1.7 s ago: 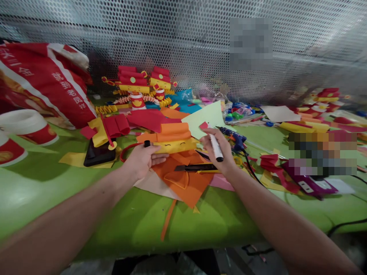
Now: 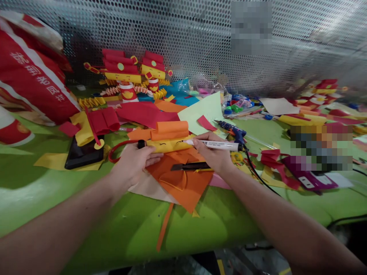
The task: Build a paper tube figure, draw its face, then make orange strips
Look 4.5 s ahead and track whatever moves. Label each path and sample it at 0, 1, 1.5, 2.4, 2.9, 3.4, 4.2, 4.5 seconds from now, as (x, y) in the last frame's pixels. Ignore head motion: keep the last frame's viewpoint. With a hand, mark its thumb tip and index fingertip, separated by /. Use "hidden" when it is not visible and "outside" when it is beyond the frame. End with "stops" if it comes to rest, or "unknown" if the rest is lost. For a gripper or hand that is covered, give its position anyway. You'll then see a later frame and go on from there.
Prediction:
yellow and orange paper tube head: (169, 138) (169, 138) (169, 138) (167, 136) (164, 129) stops
white marker: (213, 144) (214, 145) (214, 144) (223, 141) (207, 161) (199, 165) (196, 159) (196, 155)
black marker cap: (141, 144) (142, 144) (141, 144) (144, 149) (160, 160) (165, 168) (167, 167) (164, 161)
left hand: (157, 148)/(159, 144) (158, 148)/(158, 145) (158, 148)/(158, 145) (148, 152)/(149, 149) (154, 162)/(156, 148) (162, 170)/(160, 169) (161, 169)/(158, 170) (160, 163)/(159, 164)
right hand: (192, 140)/(194, 143) (192, 141)/(194, 144) (193, 140)/(195, 143) (203, 137)/(205, 142) (186, 163)/(188, 159) (174, 173)/(179, 168) (174, 163)/(178, 165) (172, 162)/(176, 160)

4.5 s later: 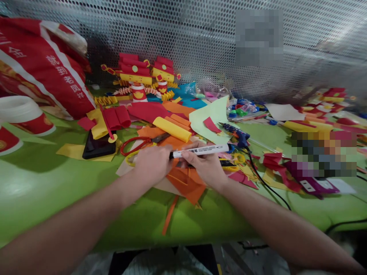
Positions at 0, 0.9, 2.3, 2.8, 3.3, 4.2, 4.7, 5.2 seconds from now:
yellow and orange paper tube head: (174, 126) (174, 126) (172, 141) (174, 143) (175, 141) (175, 137) (174, 136) (155, 119)
white marker: (202, 150) (137, 124) stops
black marker cap: (171, 155) (127, 129) (128, 134) hidden hidden hidden hidden hidden
pale green paper sheet: (210, 121) (210, 121) (210, 121) (210, 121) (210, 121) (210, 121) (210, 121) (213, 113)
left hand: (168, 157)/(166, 158) (143, 126)/(124, 131) (188, 187)/(187, 169) (152, 142)/(148, 143) (161, 141)/(151, 151) unknown
right hand: (182, 153)/(184, 154) (182, 144)/(179, 138) (192, 150)/(195, 148) (194, 151)/(195, 151) (193, 153)/(194, 152) (191, 153)/(193, 152) (195, 147)/(194, 147) (199, 119)/(186, 116)

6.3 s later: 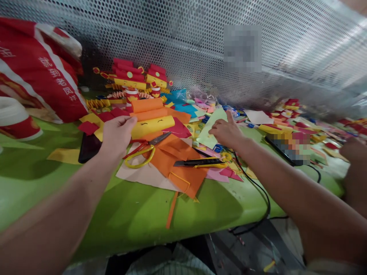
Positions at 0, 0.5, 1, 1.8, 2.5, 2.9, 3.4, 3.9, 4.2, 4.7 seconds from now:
yellow and orange paper tube head: (150, 118) (142, 109) (143, 109) (133, 102) (117, 90) (120, 92) (119, 93) (120, 92) (121, 92) (127, 91)
white marker: (134, 128) (134, 128) (134, 128) (134, 128) (134, 128) (134, 128) (134, 128) (127, 129) (136, 128) (145, 128)
pale green paper sheet: (212, 127) (199, 122) stops
large red paper sheet: (178, 128) (178, 128) (178, 128) (178, 128) (178, 128) (178, 128) (178, 128) (178, 128) (150, 115) (164, 117)
left hand: (138, 117)/(136, 121) (125, 111)/(125, 116) (127, 112)/(124, 117) (115, 107)/(112, 112) (99, 100)/(94, 104) (102, 100)/(100, 105) (101, 100)/(99, 106) (101, 100)/(99, 108) (103, 102)/(101, 107) (108, 101)/(105, 106)
right hand: (215, 133)/(210, 137) (219, 119)/(212, 110) (211, 165)/(203, 159) (198, 152)/(195, 149) (166, 133)/(159, 131) (170, 132)/(169, 128) (140, 129)/(142, 129) (135, 132)/(134, 127) (144, 120)/(138, 114) (155, 90)/(149, 86)

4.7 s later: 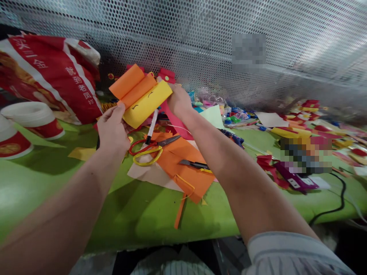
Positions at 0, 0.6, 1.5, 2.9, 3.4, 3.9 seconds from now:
yellow and orange paper tube head: (140, 95) (190, 144) (188, 141) (184, 129) (180, 119) (187, 122)
pink marker: hidden (222, 145) (212, 150) (219, 156) (211, 172) (224, 146)
yellow and black utility knife: (198, 166) (198, 166) (198, 166) (198, 166) (199, 164) (211, 150)
left hand: (123, 104)/(121, 108) (177, 148)/(172, 135) (174, 150)/(170, 136) (171, 141)/(167, 127) (165, 134)/(157, 118) (171, 138)/(165, 123)
right hand: (165, 92)/(160, 89) (216, 135)/(210, 131) (211, 146)/(204, 140) (205, 157)/(209, 150) (204, 169)/(197, 164) (212, 146)/(216, 141)

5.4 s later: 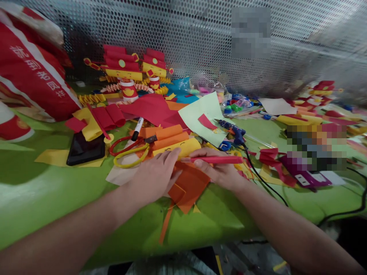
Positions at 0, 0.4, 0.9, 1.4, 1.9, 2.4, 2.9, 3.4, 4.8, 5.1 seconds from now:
yellow and orange paper tube head: (174, 142) (174, 142) (174, 142) (174, 143) (174, 144) (178, 147) (177, 155) (172, 158) stops
pink marker: (213, 160) (206, 162) (229, 144) (223, 152) (202, 154) (205, 161) (205, 165) (204, 168) (194, 163) (194, 164)
left hand: (177, 169)/(178, 152) (173, 168)/(173, 169) (175, 163)/(170, 163) (157, 146)/(149, 156) (161, 155)/(162, 144) (161, 165)/(162, 154) (167, 176)/(169, 167) (189, 198)/(192, 182) (191, 200)/(195, 184) (191, 200)/(195, 184)
right hand: (193, 162)/(189, 160) (188, 168)/(187, 165) (216, 141)/(216, 151) (207, 147)/(201, 138) (193, 154)/(188, 145) (194, 158)/(190, 154) (195, 162)/(190, 159) (194, 163)/(187, 161) (179, 166)/(179, 168) (177, 167)/(177, 170)

